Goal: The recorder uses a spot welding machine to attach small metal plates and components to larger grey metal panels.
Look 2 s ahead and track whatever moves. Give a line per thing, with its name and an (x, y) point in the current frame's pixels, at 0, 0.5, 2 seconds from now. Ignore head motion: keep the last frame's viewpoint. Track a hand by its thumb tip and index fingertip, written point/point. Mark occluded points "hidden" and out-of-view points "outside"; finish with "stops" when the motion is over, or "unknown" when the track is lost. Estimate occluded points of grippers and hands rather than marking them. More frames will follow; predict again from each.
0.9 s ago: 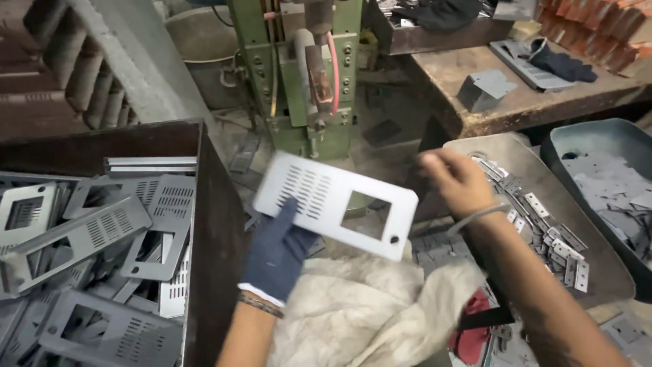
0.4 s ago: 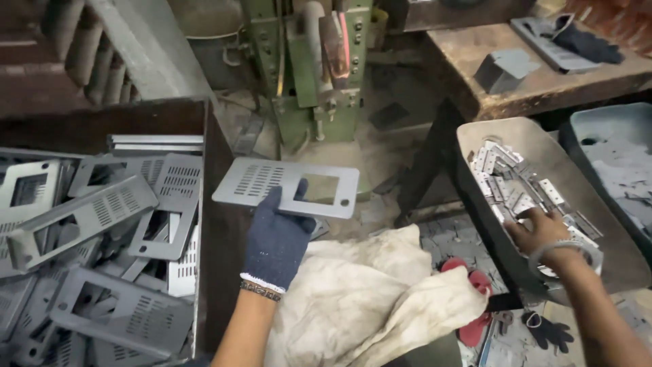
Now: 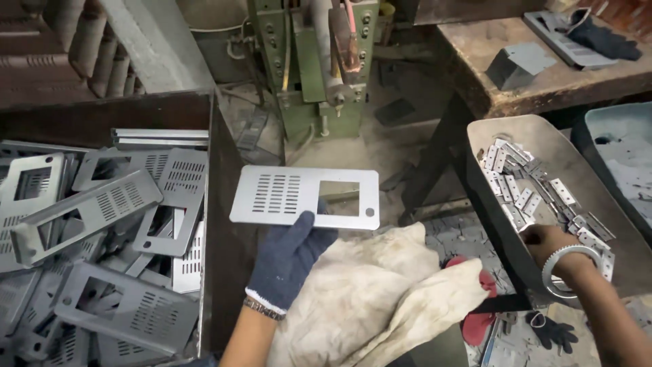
grey slotted metal panel: (307, 197) (305, 195) (331, 174)
left hand: (306, 216)/(310, 199) (307, 217)/(311, 200) (333, 204)/(336, 189)
right hand: (522, 248)/(523, 240) (527, 225)/(550, 228) (376, 202)/(379, 185)

